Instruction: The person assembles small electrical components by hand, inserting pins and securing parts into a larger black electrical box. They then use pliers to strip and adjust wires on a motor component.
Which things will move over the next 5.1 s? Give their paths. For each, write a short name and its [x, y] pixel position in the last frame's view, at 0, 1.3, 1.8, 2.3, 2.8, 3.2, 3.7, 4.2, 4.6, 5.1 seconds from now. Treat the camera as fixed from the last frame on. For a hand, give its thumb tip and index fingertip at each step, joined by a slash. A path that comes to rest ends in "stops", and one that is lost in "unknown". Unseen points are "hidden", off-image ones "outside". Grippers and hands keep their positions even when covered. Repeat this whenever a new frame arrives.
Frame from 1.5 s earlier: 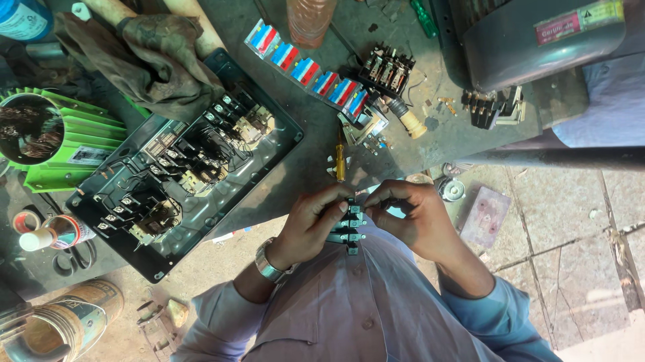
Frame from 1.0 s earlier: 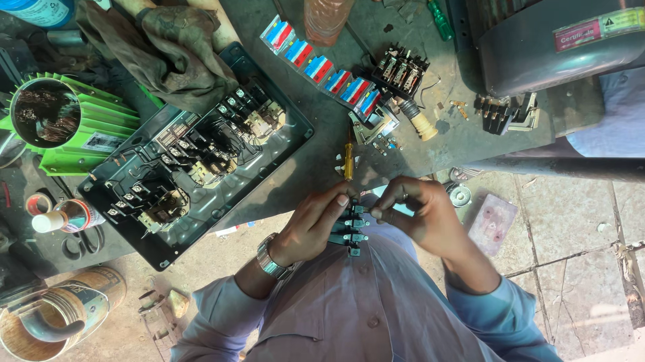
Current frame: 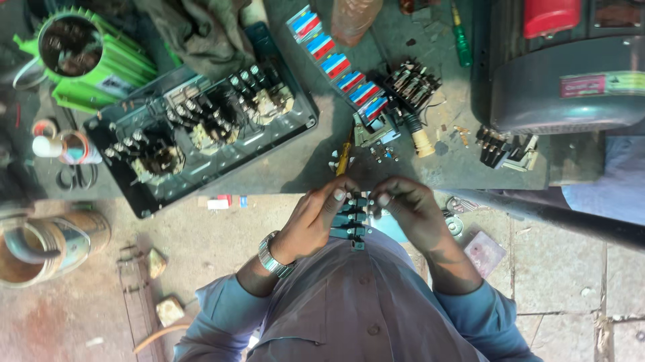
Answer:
black contact block with metal bracket: [356, 218] hidden hidden hidden [205, 168] [157, 136] [128, 125] [128, 92] [25, 65] [112, 84]
dirty olive cloth rag: [202, 35] [111, 83] [215, 112] [201, 121] [245, 105] [186, 52] outside outside outside outside
left hand: [342, 189]/[356, 195] [171, 115]/[145, 65] [248, 107]/[249, 82] [195, 78]/[210, 71] [222, 177]/[175, 114] [189, 151]/[104, 68] [156, 148]/[69, 69] [148, 124]/[63, 53] [64, 84]/outside [128, 109]/[60, 48]
right hand: [379, 197]/[373, 198] [126, 100]/[117, 68] [239, 114]/[233, 79] [210, 155]/[206, 137] [285, 95]/[252, 35] [193, 49]/[138, 19] outside [230, 5]/outside outside [189, 110]/[183, 47]

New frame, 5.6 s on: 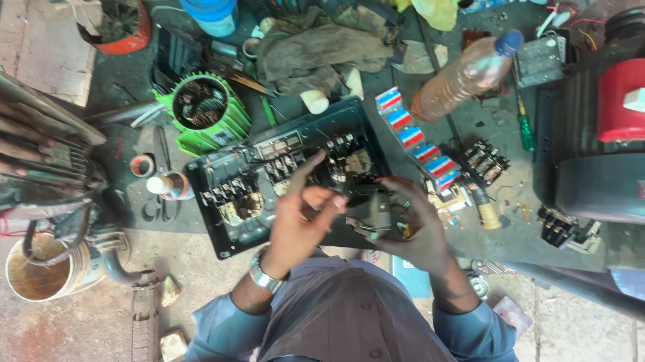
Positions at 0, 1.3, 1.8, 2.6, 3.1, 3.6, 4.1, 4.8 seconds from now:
black contact block with metal bracket: [371, 211] [394, 236] [393, 240] [385, 234] [381, 239] [418, 233] [418, 249] [411, 237]
left hand: [340, 204]/[320, 157] [387, 241]/[380, 212] [381, 259]/[386, 227] [373, 252]/[380, 229] [367, 254]/[372, 217] [347, 175]/[352, 163] [350, 167]/[349, 160] [358, 164]/[353, 156]
right hand: [372, 243]/[385, 182] [416, 264]/[404, 211] [402, 258]/[403, 226] [393, 254]/[396, 223] [398, 273]/[400, 211] [414, 265]/[433, 220] [410, 278]/[431, 228] [411, 236]/[420, 198]

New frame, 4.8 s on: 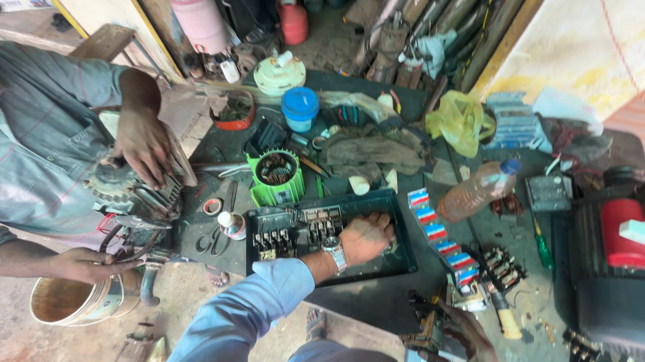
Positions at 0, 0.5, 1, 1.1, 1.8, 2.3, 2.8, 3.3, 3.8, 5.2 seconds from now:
black contact block with metal bracket: [427, 327] [424, 322] [425, 326] [427, 325] [433, 328] [397, 249] [381, 240] [383, 240] [387, 247] [388, 253]
left hand: [385, 242]/[382, 234] [391, 238]/[386, 233] [389, 240]/[387, 231] [393, 236]/[387, 231] [389, 236]/[385, 227] [342, 252]/[341, 246] [333, 260]/[337, 255] [375, 272]/[380, 271] [389, 264]/[384, 226] [380, 270]/[382, 228]
right hand: [427, 324]/[439, 290] [428, 329]/[427, 289] [432, 333]/[433, 297] [431, 338]/[436, 299] [428, 361]/[443, 307] [396, 274]/[394, 224] [387, 264]/[384, 218] [382, 278]/[384, 265] [398, 244]/[398, 233] [388, 249]/[388, 240]

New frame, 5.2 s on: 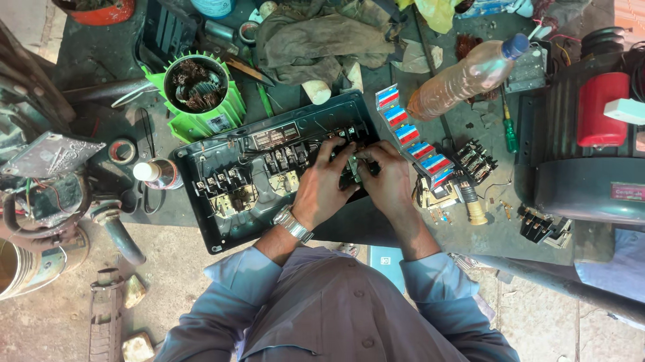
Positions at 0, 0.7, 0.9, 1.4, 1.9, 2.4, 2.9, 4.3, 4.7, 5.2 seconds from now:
black contact block with metal bracket: [544, 226] [544, 226] [544, 226] [544, 226] [556, 235] [546, 252] [537, 233] [503, 257] [502, 255] [460, 239]
left hand: [355, 190]/[353, 143] [357, 188]/[361, 160] [403, 210]/[409, 183] [440, 209]/[453, 184] [458, 210]/[461, 187] [519, 242]/[525, 216] [520, 262]/[534, 212] [489, 248]/[482, 233] [481, 253]/[478, 218] [299, 228]/[295, 229]
right hand: [361, 165]/[360, 154] [430, 217]/[432, 208] [479, 240]/[482, 234] [552, 266]/[570, 260] [548, 250]/[559, 243] [533, 271]/[540, 259] [512, 256]/[509, 249] [489, 286]/[491, 240] [481, 283]/[495, 235] [429, 247]/[459, 270]

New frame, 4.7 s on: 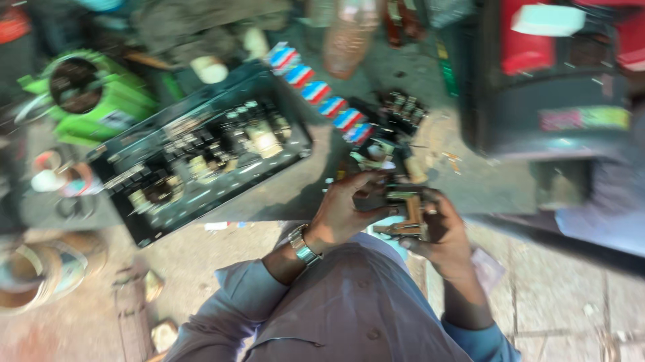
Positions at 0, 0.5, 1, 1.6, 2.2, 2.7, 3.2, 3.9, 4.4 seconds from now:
black contact block with metal bracket: [405, 211] [339, 198] [214, 200] [123, 207] [126, 212] hidden hidden [154, 200] [141, 199]
left hand: [391, 212]/[386, 174] [208, 212]/[202, 213] [88, 217]/[55, 202] [71, 236]/[62, 228] [127, 237]/[96, 206] [164, 183]/[134, 155] [180, 187]/[147, 166] [172, 214]/[134, 191] [301, 169]/[292, 150]
right hand: [401, 243]/[417, 190] [325, 214]/[329, 236] [225, 225]/[193, 204] [127, 232]/[88, 188] [139, 221]/[102, 190] [362, 201]/[408, 183] outside [372, 184]/[393, 138] [380, 192]/[399, 141]

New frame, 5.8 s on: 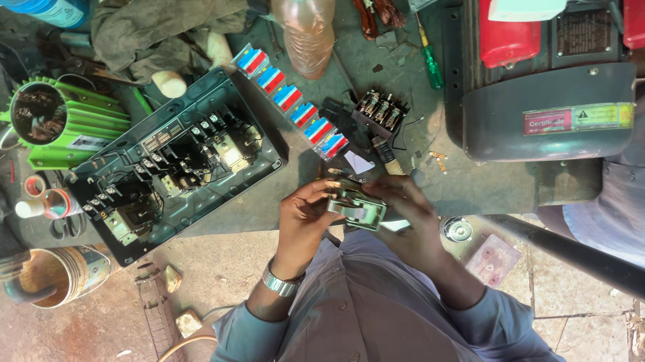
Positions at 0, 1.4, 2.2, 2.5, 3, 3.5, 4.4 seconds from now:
black contact block with metal bracket: [357, 206] [349, 191] [251, 219] [255, 223] [259, 214] [280, 216] [256, 211]
left hand: [342, 209]/[338, 180] [193, 191]/[190, 185] [177, 175]/[170, 185] [163, 194]/[152, 182] [172, 181]/[166, 177] [170, 167]/[166, 171] [179, 179]/[171, 174]
right hand: [364, 222]/[367, 187] [359, 222]/[353, 167] [250, 250]/[260, 199] [250, 252]/[265, 206] [262, 247]/[265, 201] [286, 247]/[286, 196] [258, 239]/[256, 192]

